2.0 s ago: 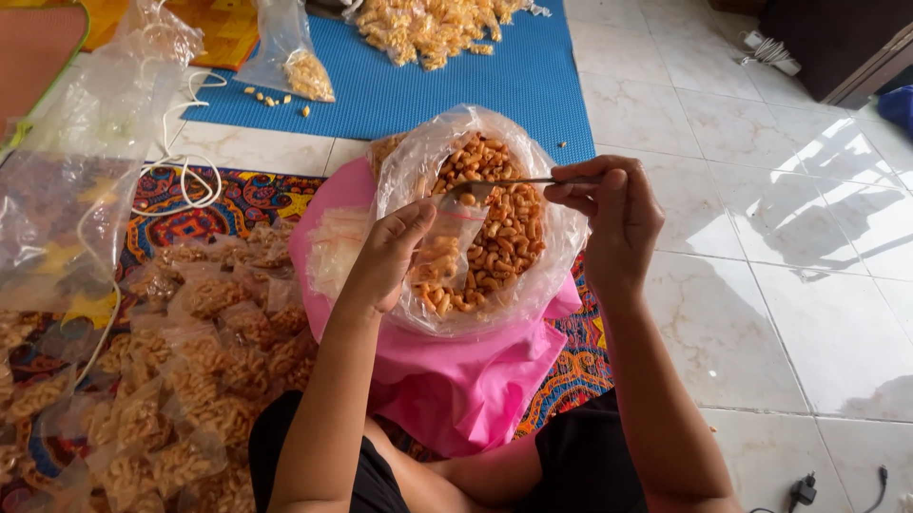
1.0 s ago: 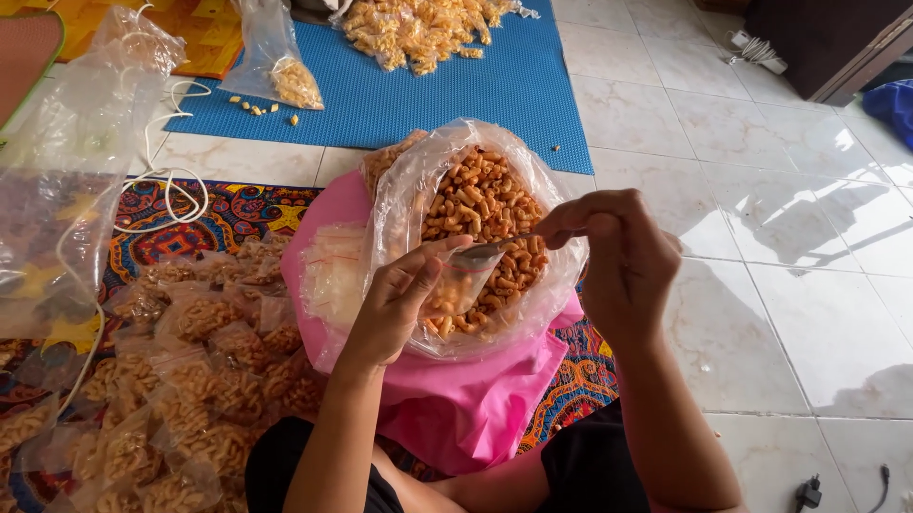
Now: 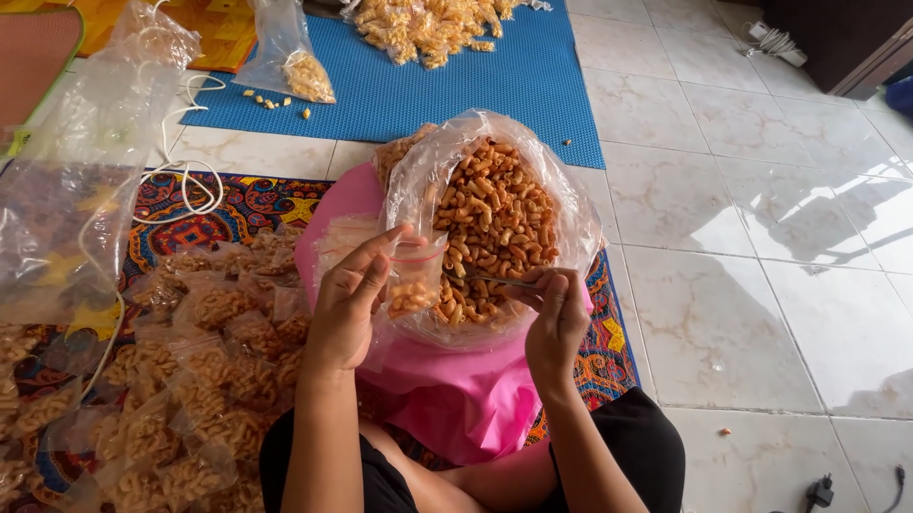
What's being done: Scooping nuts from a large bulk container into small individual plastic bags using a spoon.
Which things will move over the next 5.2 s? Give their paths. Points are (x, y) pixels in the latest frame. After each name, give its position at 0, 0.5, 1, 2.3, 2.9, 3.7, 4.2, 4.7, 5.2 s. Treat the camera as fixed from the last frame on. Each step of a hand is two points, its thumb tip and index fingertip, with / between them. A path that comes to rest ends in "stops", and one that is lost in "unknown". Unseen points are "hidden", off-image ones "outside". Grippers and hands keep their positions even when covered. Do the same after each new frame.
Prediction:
metal spoon: (506, 282) (543, 250) (521, 228) (500, 290) (547, 235) (507, 227) (509, 250) (577, 374) hidden
small clear zip bag: (414, 278) (427, 289) (441, 298) (403, 282) (447, 295) (446, 287) (446, 289) (461, 302) (467, 316)
left hand: (387, 255)/(405, 221) (403, 268)/(427, 242) (425, 263)/(443, 244) (382, 257)/(394, 224) (441, 263)/(457, 246) (425, 254)/(446, 244) (424, 254)/(451, 240) (441, 271)/(475, 268) (498, 323)/(488, 306)
right hand: (569, 277)/(539, 288) (649, 252)/(615, 251) (633, 198)/(585, 202) (561, 291)/(531, 300) (673, 233)/(627, 228) (619, 212)/(571, 212) (627, 240)/(576, 242) (581, 281)/(561, 297) (502, 315)/(506, 315)

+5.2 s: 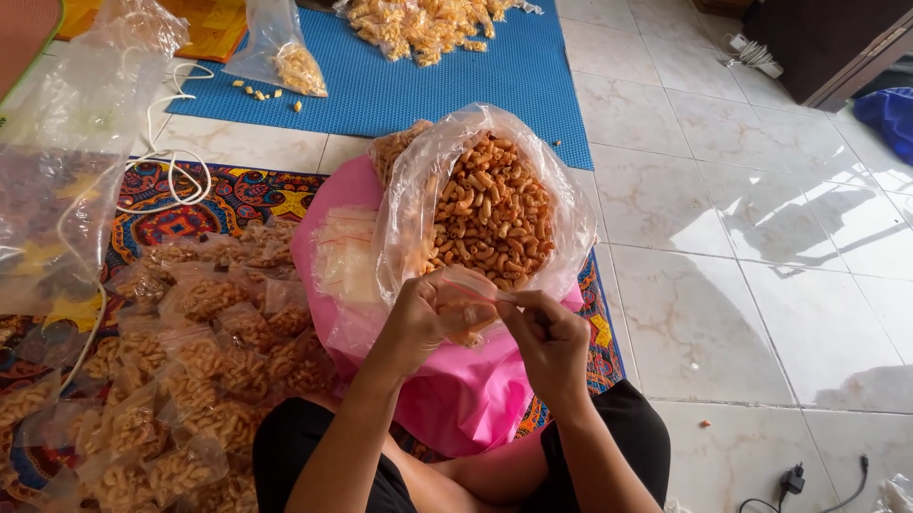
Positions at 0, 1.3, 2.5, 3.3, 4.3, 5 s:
metal spoon: hidden (529, 388) hidden hidden hidden (578, 350)
small clear zip bag: hidden hidden (472, 319) (474, 255) (446, 271) (469, 290)
left hand: (495, 313)/(485, 296) (194, 313)/(143, 305) (463, 320)/(478, 300) (475, 292)/(485, 297) (460, 285)/(455, 278) (471, 330)/(466, 300)
right hand: (498, 307)/(502, 306) (532, 337)/(508, 340) (493, 305)/(494, 304) (491, 297)/(479, 291) (488, 293)/(482, 290) (495, 305)/(485, 281)

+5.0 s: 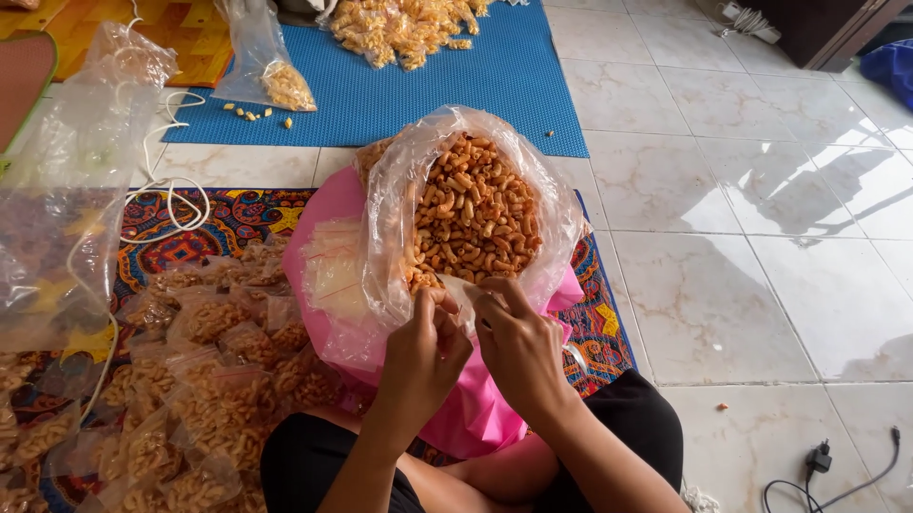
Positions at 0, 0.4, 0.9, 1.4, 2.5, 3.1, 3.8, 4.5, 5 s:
metal spoon: (571, 352) (573, 326) (575, 294) (577, 262) (547, 231) (521, 228) (545, 239) (516, 243) (527, 239)
small clear zip bag: (456, 299) (458, 330) (465, 335) (421, 300) (433, 302) (439, 299) (404, 292) (412, 296) (426, 298)
left hand: (461, 339)/(454, 309) (453, 332)/(472, 320) (452, 331)/(471, 332) (394, 297)/(418, 270) (423, 282)/(442, 264) (422, 272)/(440, 268) (375, 269)/(401, 254) (385, 270)/(406, 259) (413, 274)/(432, 258)
right hand: (484, 312)/(472, 289) (469, 347)/(464, 332) (493, 322)/(483, 303) (647, 230)/(607, 236) (635, 226)/(608, 230) (609, 185)/(574, 197) (659, 205)/(615, 210) (600, 233)/(571, 242) (623, 231)/(596, 237)

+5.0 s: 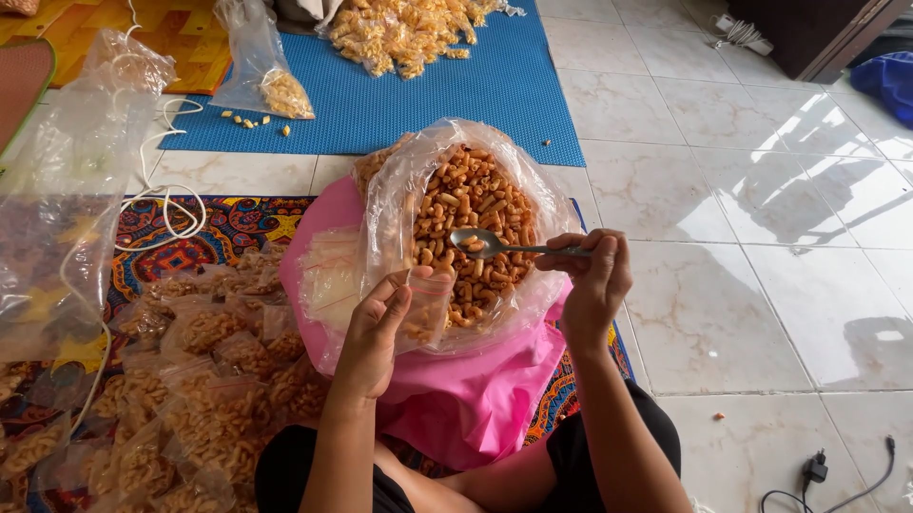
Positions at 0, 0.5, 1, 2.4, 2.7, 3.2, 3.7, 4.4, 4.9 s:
metal spoon: (524, 248) (485, 280) (515, 271) (511, 241) (481, 264) (481, 282) (505, 291) (512, 266) (507, 250)
small clear zip bag: (422, 308) (432, 314) (399, 303) (428, 313) (433, 311) (439, 318) (389, 303) (419, 307) (434, 318)
left hand: (410, 283)/(429, 268) (417, 286)/(435, 276) (374, 284)/(399, 263) (409, 283)/(433, 270) (407, 289)/(429, 274) (418, 293)/(446, 274) (357, 284)/(386, 263) (394, 284)/(421, 270) (412, 291)/(433, 280)
right hand: (619, 241)/(592, 247) (549, 282)/(516, 277) (602, 241)/(573, 255) (613, 209)/(579, 215) (558, 242)/(526, 238) (551, 248)/(517, 257) (577, 262)/(553, 274) (601, 249)/(574, 254) (602, 207)/(564, 215)

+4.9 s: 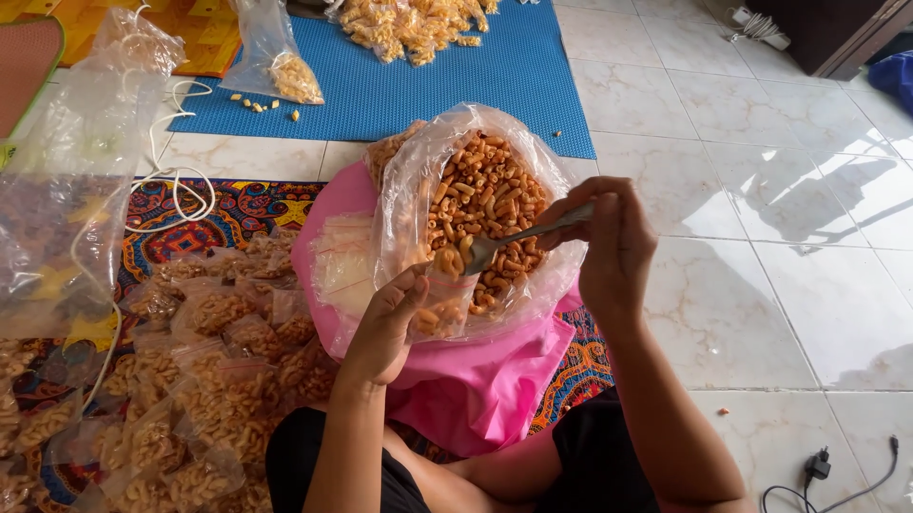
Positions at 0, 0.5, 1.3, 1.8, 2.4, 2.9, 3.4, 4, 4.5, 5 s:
metal spoon: (519, 235) (491, 258) (542, 268) (498, 243) (551, 239) (491, 258) (508, 241) (511, 248) (559, 251) (495, 252)
small clear zip bag: (442, 304) (445, 302) (404, 291) (416, 296) (435, 299) (448, 304) (444, 306) (439, 306) (415, 294) (418, 296)
left hand: (421, 276)/(442, 266) (424, 281)/(447, 269) (377, 264)/(406, 247) (392, 267)/(419, 254) (411, 275)/(436, 263) (422, 281)/(446, 275) (421, 277)/(442, 286) (416, 278)/(431, 307) (381, 260)/(412, 283) (389, 262)/(416, 285)
right hand: (617, 192)/(577, 200) (558, 229)/(523, 230) (620, 231)/(589, 247) (574, 231)/(548, 236) (651, 218)/(616, 220) (573, 221)/(532, 229) (613, 225)/(565, 218) (623, 217)/(572, 218) (626, 238)/(599, 246) (563, 242)/(539, 250)

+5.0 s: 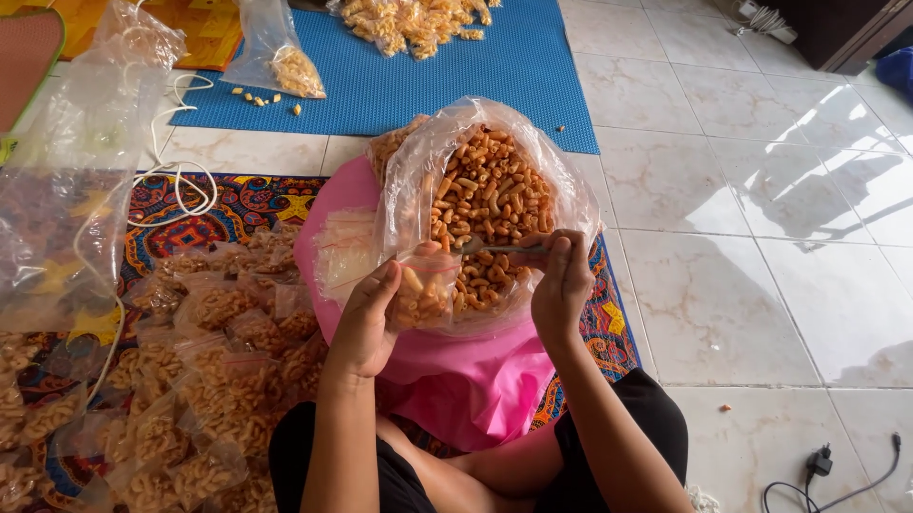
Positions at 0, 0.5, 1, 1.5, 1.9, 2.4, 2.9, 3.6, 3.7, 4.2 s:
metal spoon: (502, 248) (552, 235) (528, 248) (523, 258) (524, 256) (521, 271) (532, 297) (543, 324) (540, 328) (542, 336)
small clear zip bag: (425, 291) (444, 293) (451, 298) (454, 301) (455, 303) (453, 308) (464, 309) (464, 323) stops
left hand: (396, 256)/(423, 279) (422, 266)/(445, 280) (427, 275)/(453, 274) (429, 286)/(456, 281) (427, 282)/(456, 282) (425, 280)/(436, 316) (443, 291)/(477, 287) (479, 313)/(480, 293) (486, 322)/(482, 305) (487, 323)/(479, 319)
right hand: (571, 238)/(546, 247) (664, 221)/(630, 223) (622, 230)/(581, 222) (631, 227)/(585, 225) (632, 259)/(592, 247) (618, 262)/(579, 253) (525, 284)/(517, 272) (494, 304)/(495, 304) (490, 308)/(492, 308) (494, 319)/(494, 324)

